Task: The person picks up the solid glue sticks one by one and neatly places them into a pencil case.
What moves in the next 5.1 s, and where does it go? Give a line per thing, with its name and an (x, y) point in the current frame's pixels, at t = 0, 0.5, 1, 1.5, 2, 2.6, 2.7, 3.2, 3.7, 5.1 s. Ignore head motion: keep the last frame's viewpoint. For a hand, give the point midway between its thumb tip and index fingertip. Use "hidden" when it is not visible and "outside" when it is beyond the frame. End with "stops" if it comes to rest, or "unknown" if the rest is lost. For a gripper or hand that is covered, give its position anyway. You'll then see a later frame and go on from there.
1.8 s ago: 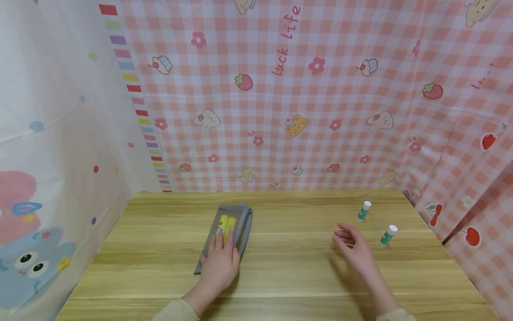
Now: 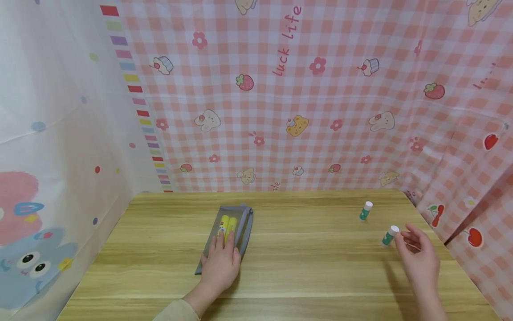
green glue stick with white cap: (390, 235) (390, 235) (390, 235) (390, 235) (389, 236) (390, 235) (389, 235) (387, 237) (377, 236) (335, 235)
right hand: (393, 226) (396, 226) (393, 228) (389, 228) (385, 227) (384, 229) (384, 230) (382, 229) (372, 228) (333, 226)

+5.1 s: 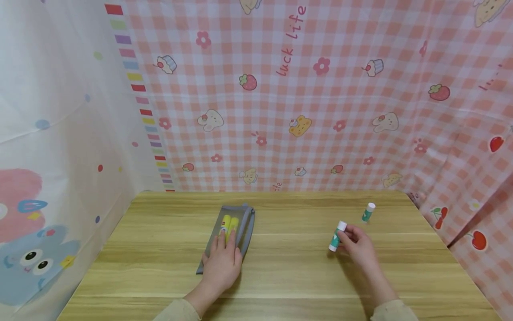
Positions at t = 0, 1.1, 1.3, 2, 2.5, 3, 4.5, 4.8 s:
green glue stick with white cap: (337, 236) (297, 240) (289, 240) (269, 247) (260, 244) (252, 238) (240, 233) (238, 233)
right hand: (335, 227) (295, 231) (287, 231) (268, 237) (259, 234) (252, 228) stops

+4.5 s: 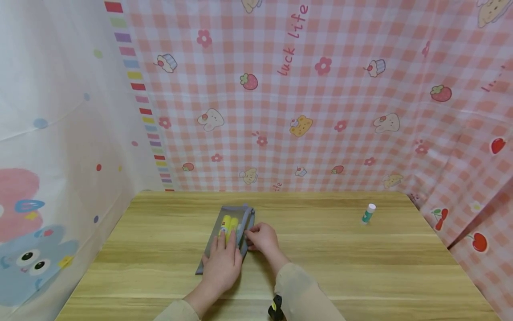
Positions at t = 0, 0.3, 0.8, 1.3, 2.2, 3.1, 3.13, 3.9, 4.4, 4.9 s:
right hand: (246, 230) (248, 230) (252, 230) (260, 230) (288, 231) (322, 226) (323, 226) (356, 219) (368, 214) (373, 209)

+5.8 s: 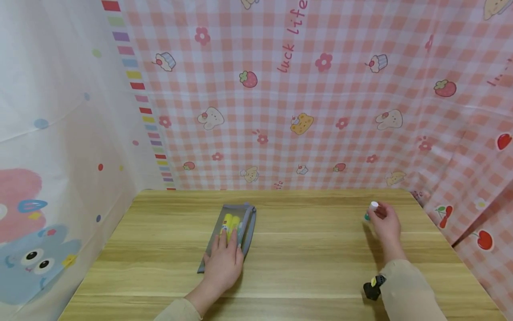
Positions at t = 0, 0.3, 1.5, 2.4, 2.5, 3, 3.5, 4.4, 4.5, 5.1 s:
green glue stick with white cap: (371, 210) (371, 210) (340, 212) (303, 218) (297, 219) (281, 226) (268, 229) (251, 235) (246, 235) (242, 236)
right hand: (368, 205) (365, 206) (337, 205) (301, 209) (296, 211) (280, 217) (267, 220) (251, 224) (250, 226) (245, 234)

